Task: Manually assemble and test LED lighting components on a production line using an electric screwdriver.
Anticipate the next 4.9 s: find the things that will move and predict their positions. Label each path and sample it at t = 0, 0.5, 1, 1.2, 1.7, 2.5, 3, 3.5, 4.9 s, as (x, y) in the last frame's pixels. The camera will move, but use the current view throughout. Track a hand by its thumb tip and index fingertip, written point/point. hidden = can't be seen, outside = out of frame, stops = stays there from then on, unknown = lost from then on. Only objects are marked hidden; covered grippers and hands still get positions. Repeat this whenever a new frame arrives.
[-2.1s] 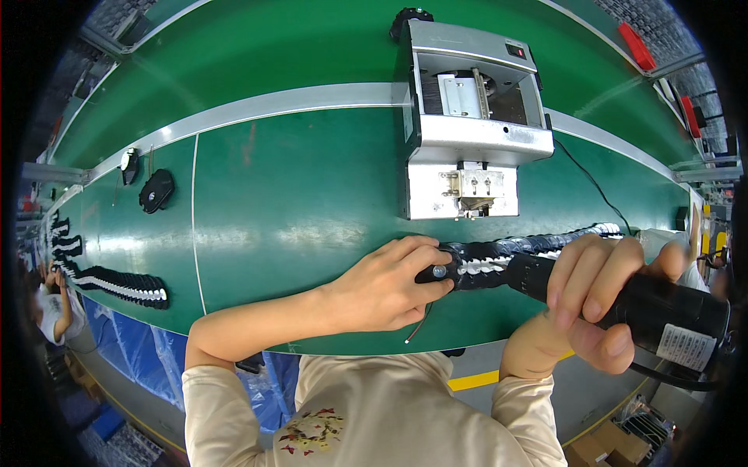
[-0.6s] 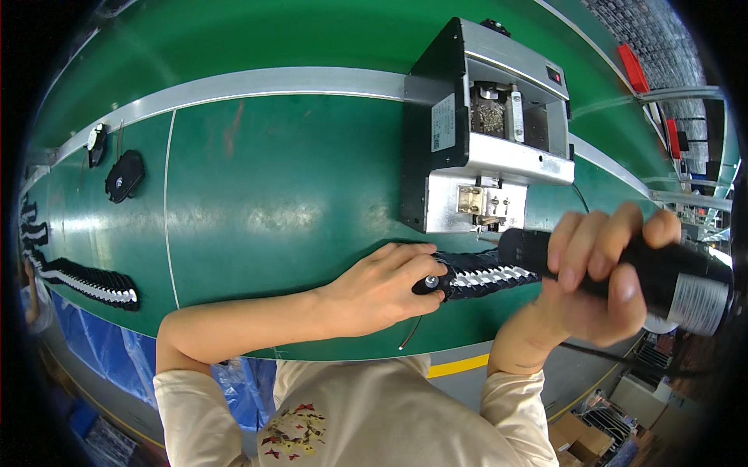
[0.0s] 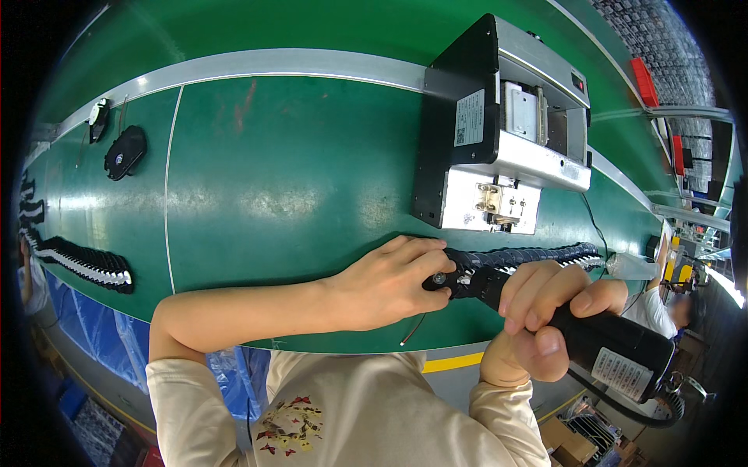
black electric screwdriver: (573, 327) (604, 327) (636, 257) (610, 312) (569, 344) (605, 376) (602, 345) (581, 340) (667, 246)
black wired LED module: (435, 277) (435, 271) (433, 270) (435, 272) (438, 270) (437, 259) (380, 256) (308, 175) (399, 8)
left hand: (424, 303)/(443, 294) (423, 301)/(443, 291) (422, 299)/(445, 291) (421, 300)/(445, 290) (422, 301)/(439, 294) (420, 304)/(445, 292) (374, 294)/(420, 276) (312, 210)/(336, 173) (157, 161)/(146, 115)
right hand: (537, 347)/(586, 297) (601, 351)/(654, 298) (638, 253)/(671, 193) (615, 329)/(661, 277) (543, 355)/(595, 316) (601, 424)/(672, 349) (590, 359)/(629, 316) (564, 352)/(602, 315) (707, 287)/(717, 247)

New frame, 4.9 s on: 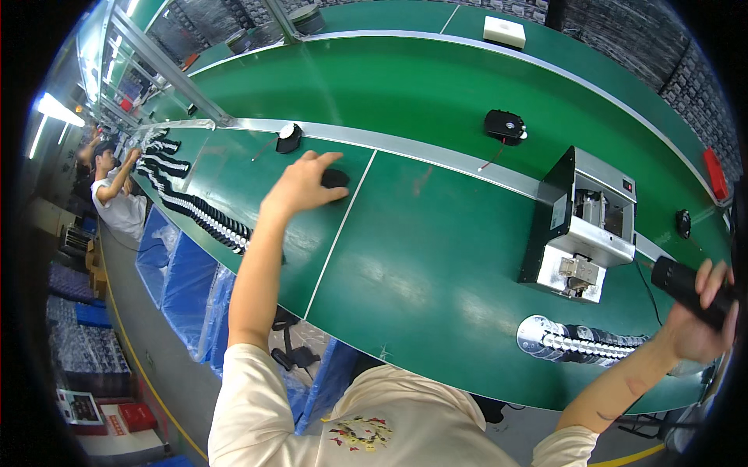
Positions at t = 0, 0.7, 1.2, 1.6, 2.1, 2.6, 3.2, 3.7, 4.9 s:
black electric screwdriver: (695, 294) (657, 368) (655, 347) (653, 354) (656, 330) (657, 282) (645, 303) (649, 285) (619, 339)
black wired LED module: (332, 181) (427, 255) (530, 327) (532, 330) (535, 332) (526, 329) stops
left hand: (339, 192)/(338, 156) (416, 275)/(424, 260) (517, 357)/(528, 348) (510, 356)/(530, 349) (516, 353)/(527, 351) (506, 350)/(517, 348) (504, 351)/(518, 349) (507, 352)/(524, 350) (512, 358)/(522, 355)

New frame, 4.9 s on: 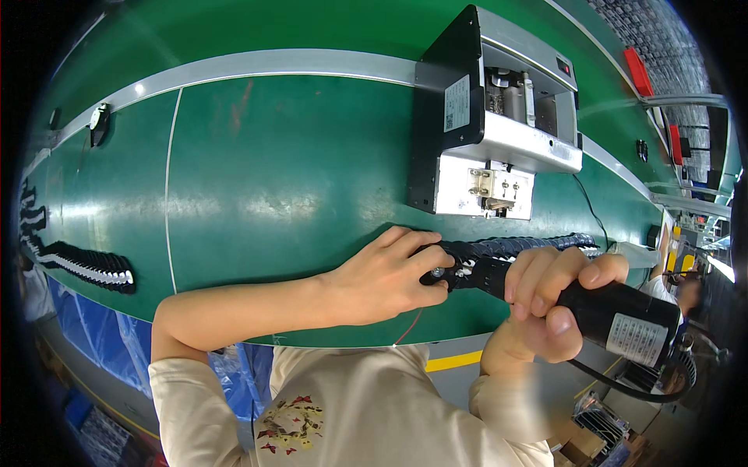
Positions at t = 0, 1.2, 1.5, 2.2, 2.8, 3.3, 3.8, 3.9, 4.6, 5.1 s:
black electric screwdriver: (575, 304) (618, 261) (622, 277) (574, 329) (525, 369) (612, 352) (607, 333) (607, 330) (606, 327) (618, 330)
black wired LED module: (434, 267) (431, 263) (430, 262) (431, 263) (429, 263) (417, 274) (512, 15) stops
black wired LED module: (99, 124) (99, 124) (99, 124) (99, 124) (99, 124) (99, 124) (99, 124) (101, 120) (324, 220) (409, 260)
right hand: (559, 317)/(597, 269) (624, 267)/(663, 201) (635, 294)/(681, 222) (558, 349)/(611, 304) (478, 375)/(526, 351) (610, 385)/(670, 341) (592, 353)/(639, 293) (589, 350)/(632, 289) (585, 342)/(637, 292) (586, 351)/(645, 303)

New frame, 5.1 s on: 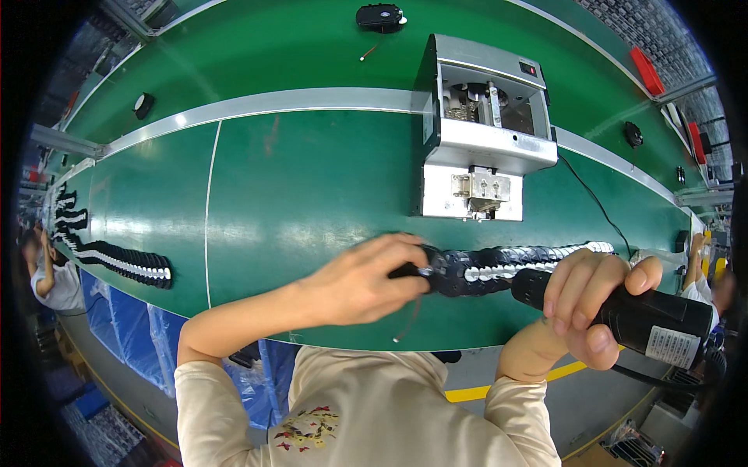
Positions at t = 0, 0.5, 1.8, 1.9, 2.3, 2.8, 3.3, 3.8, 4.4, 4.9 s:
black electric screwdriver: (614, 312) (612, 310) (614, 307) (614, 306) (618, 257) (594, 177) (555, 278) (536, 292) (607, 215) (581, 249)
black wired LED module: (415, 269) (444, 273) (452, 275) (453, 274) (449, 271) (435, 271) stops
left hand: (403, 294)/(419, 287) (429, 303)/(458, 292) (442, 303)/(459, 295) (445, 301)/(459, 295) (440, 296)/(452, 293) (426, 296)/(438, 294) (431, 300)/(438, 294) stops
right hand: (581, 340)/(639, 277) (576, 344)/(635, 282) (578, 340)/(636, 278) (577, 340)/(635, 277) (627, 279)/(670, 194) (577, 169)/(587, 101) (531, 294)/(585, 234) (472, 302)/(523, 259) (620, 217)/(650, 123) (572, 253)/(621, 173)

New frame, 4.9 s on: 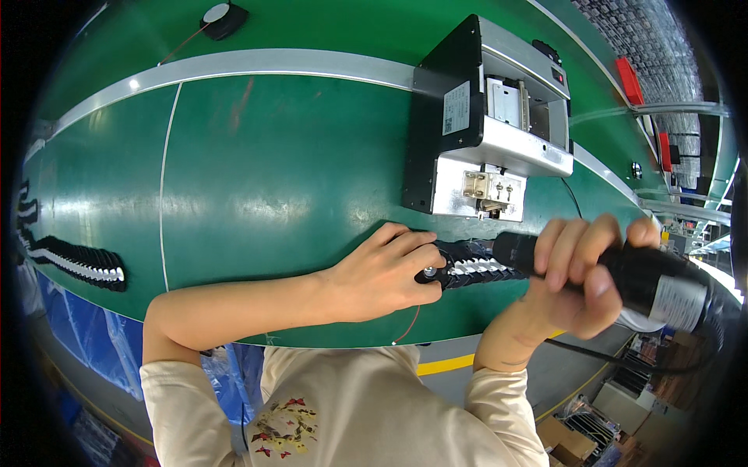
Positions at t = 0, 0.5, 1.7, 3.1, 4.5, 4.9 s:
black electric screwdriver: (605, 274) (560, 327) (569, 336) (631, 311) (652, 319) (640, 301)
black wired LED module: (428, 266) (426, 264) (408, 267) (334, 195) outside outside
black wired LED module: (223, 20) (223, 20) (223, 20) (223, 20) (356, 118) (308, 213)
left hand: (414, 291)/(432, 288) (415, 293)/(430, 289) (382, 279)/(409, 267) (317, 210)/(352, 158) (312, 93)/(362, 50) (297, 198)/(348, 158)
right hand: (600, 279)/(646, 212) (522, 345)/(573, 302) (536, 335)/(591, 293) (641, 332)/(686, 277) (663, 334)/(695, 300) (642, 310)/(675, 278)

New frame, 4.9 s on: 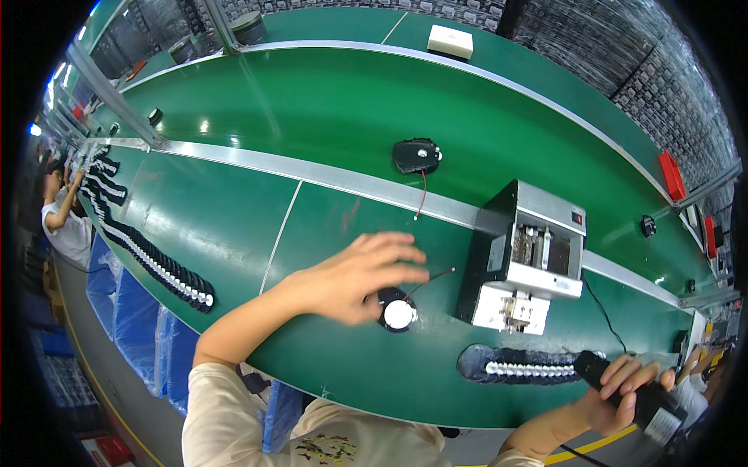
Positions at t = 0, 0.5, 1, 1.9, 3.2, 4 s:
black electric screwdriver: (631, 392) (596, 363) (594, 360) (616, 372) (614, 337) (543, 370)
black wired LED module: (395, 309) (400, 293) (386, 277) (487, 362) (465, 355) (454, 351)
left hand: (381, 297)/(423, 278) (390, 334)/(405, 315) (380, 302)/(385, 289) (455, 381)/(473, 378) (443, 376)/(457, 374) (447, 379)/(456, 373)
right hand: (630, 399)/(668, 368) (620, 388)/(651, 367) (619, 386)/(644, 366) (597, 364)/(632, 330) (608, 328)/(631, 275) (526, 378)/(564, 349)

